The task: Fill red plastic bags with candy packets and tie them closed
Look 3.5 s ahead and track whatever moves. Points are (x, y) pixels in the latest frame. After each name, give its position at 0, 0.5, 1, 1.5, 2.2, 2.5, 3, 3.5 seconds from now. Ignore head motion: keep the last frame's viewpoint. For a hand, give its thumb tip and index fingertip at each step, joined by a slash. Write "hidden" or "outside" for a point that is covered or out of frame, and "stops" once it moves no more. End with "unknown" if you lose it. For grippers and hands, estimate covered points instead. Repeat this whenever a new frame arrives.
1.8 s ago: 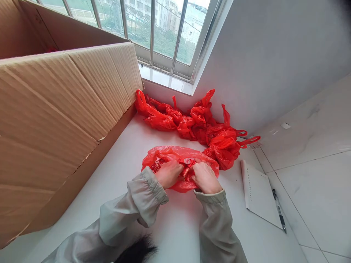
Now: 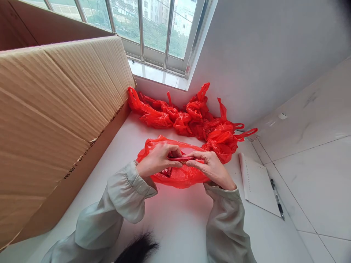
open red plastic bag: (174, 164) (174, 164) (173, 163) (169, 158) stops
red candy packets: (182, 159) (186, 155) (187, 159) (176, 156) (175, 154) stops
left hand: (184, 164)/(180, 163) (172, 160)/(174, 163) unknown
right hand: (187, 162)/(182, 163) (191, 157)/(190, 157) (189, 164)/(194, 171) (183, 162)/(182, 167) (175, 157)/(171, 152) (175, 162)/(174, 164) (182, 158)/(178, 152) (184, 152)/(183, 153)

